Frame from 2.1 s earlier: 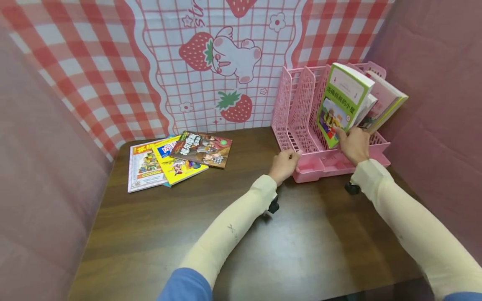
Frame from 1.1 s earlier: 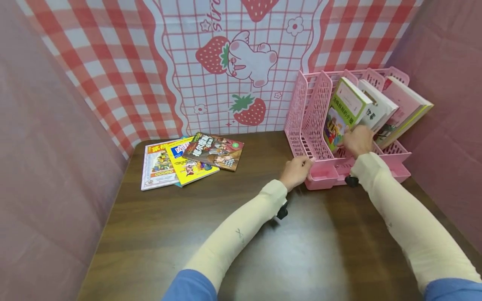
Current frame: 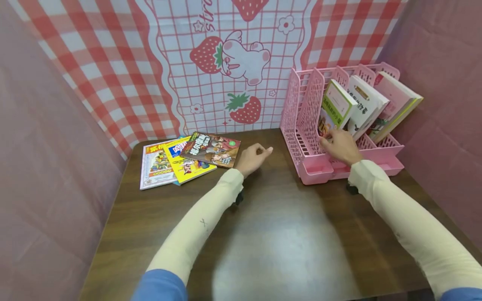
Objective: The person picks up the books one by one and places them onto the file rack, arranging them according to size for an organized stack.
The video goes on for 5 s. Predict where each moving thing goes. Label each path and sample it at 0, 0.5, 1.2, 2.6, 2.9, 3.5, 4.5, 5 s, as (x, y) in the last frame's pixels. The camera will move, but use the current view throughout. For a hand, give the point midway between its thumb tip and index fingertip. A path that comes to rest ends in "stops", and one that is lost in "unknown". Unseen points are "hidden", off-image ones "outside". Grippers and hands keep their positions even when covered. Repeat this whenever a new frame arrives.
brown illustrated book: (212, 150) (212, 150) (212, 150) (207, 151) (211, 156) (214, 155) (202, 144) (214, 146)
left hand: (274, 151) (241, 150) (210, 154) (187, 170) (188, 169) (198, 173) (194, 163) (201, 165)
right hand: (325, 139) (303, 136) (272, 141) (228, 169) (229, 161) (235, 169) (241, 154) (231, 160)

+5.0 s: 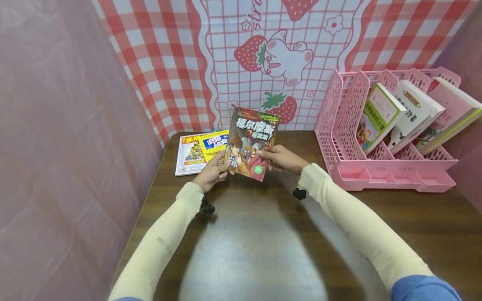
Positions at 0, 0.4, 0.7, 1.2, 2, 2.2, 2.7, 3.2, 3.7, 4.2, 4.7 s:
brown illustrated book: (252, 143) (256, 141) (271, 133) (302, 123) (349, 110) (359, 108) (384, 108) (411, 104) (414, 110) (405, 112) (379, 120)
left hand: (234, 160) (243, 162) (254, 163) (275, 167) (323, 173) (332, 175) (350, 174) (348, 170) stops
right hand: (265, 158) (268, 157) (282, 153) (308, 146) (351, 137) (357, 136) (375, 136) (398, 137) (405, 137) (399, 137) (377, 144)

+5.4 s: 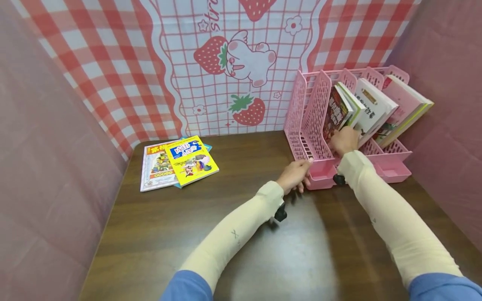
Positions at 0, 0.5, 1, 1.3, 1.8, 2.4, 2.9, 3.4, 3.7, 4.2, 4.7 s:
yellow book with blue title: (191, 161) (191, 161) (191, 161) (191, 161) (191, 161) (192, 158) (191, 159) (192, 158) (192, 158) (187, 154) (191, 146)
left hand: (315, 166) (308, 167) (272, 159) (258, 160) (228, 162) (199, 166) (181, 171) (193, 175) (190, 171) (181, 170) (185, 166)
right hand: (340, 134) (342, 138) (323, 138) (309, 140) (280, 147) (252, 156) (232, 166) (223, 176) (229, 174) (237, 173) (238, 175)

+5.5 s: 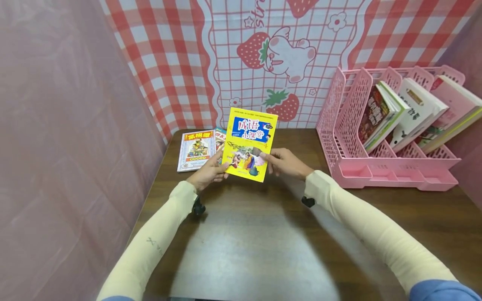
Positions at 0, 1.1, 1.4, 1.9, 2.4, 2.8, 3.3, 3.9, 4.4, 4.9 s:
yellow book with blue title: (249, 145) (293, 127) (306, 121) (337, 110) (371, 106) (391, 106) (411, 106) (414, 113) (393, 115) (379, 114)
left hand: (236, 157) (256, 172) (269, 171) (298, 175) (316, 174) (331, 171) (344, 168) (349, 163) stops
right hand: (265, 159) (300, 146) (311, 139) (336, 128) (364, 128) (381, 129) (398, 128) (408, 136) (393, 136) (377, 139)

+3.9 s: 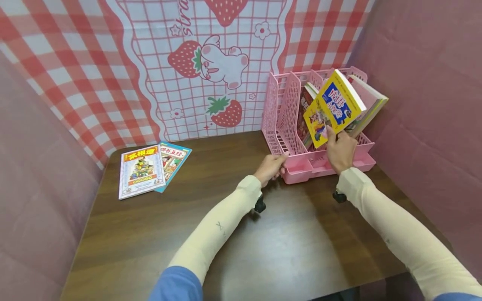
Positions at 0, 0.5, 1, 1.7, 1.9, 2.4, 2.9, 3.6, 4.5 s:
yellow book with blue title: (332, 110) (316, 112) (306, 111) (304, 110) (304, 110) (305, 110) (298, 115) stops
left hand: (291, 159) (291, 158) (291, 159) (291, 158) (291, 159) (277, 162) (243, 169) (196, 166) (133, 178)
right hand: (334, 129) (323, 131) (312, 134) (307, 140) (307, 139) (307, 137) (287, 136) (239, 145) (215, 159)

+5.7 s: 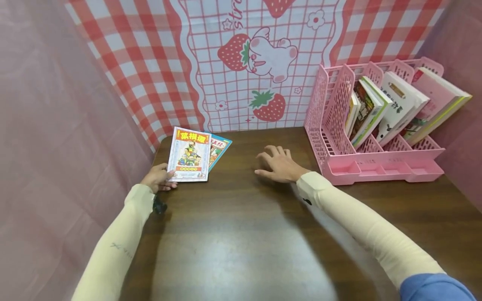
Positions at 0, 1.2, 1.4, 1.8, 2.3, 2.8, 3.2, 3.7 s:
white book with red and yellow title: (190, 155) (237, 160) (242, 158) (259, 148) (290, 129) (320, 113) (345, 101) (367, 98)
left hand: (181, 172) (220, 170) (224, 172) (237, 172) (257, 172) (288, 177) (303, 179) (326, 166)
right hand: (261, 164) (257, 167) (262, 166) (281, 158) (308, 145) (336, 133) (355, 124) (375, 125)

